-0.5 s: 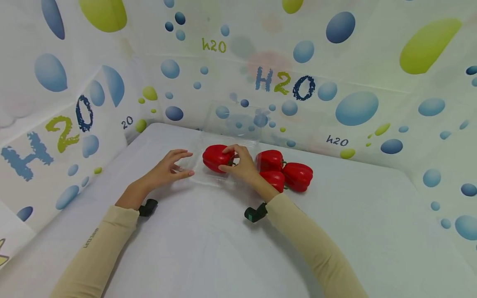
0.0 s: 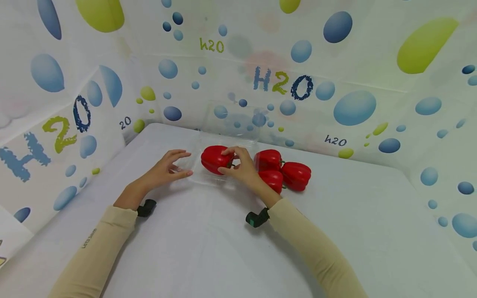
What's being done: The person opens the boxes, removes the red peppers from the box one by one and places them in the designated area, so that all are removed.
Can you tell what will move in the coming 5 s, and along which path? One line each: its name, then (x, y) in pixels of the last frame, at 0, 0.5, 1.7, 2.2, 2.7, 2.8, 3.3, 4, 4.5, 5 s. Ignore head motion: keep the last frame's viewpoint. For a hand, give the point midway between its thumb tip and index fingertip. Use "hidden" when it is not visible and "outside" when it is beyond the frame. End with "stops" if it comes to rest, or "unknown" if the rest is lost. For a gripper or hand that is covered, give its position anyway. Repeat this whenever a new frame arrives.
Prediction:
red bell pepper: (216, 160) (217, 161) (227, 162) (232, 165) (235, 170) (235, 170) (236, 173) (234, 178) (234, 186) (230, 192)
right hand: (216, 161) (218, 164) (230, 166) (235, 171) (239, 175) (240, 175) (240, 178) (239, 184) (240, 192) (236, 196)

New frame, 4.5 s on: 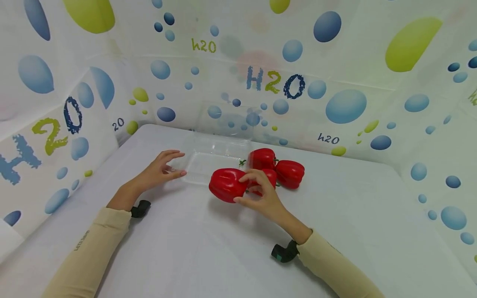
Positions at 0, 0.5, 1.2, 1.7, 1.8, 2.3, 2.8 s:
red bell pepper: (227, 185) (224, 191) (222, 199) (222, 202) (223, 201) (223, 200) hidden
right hand: (233, 190) (230, 195) (228, 202) stops

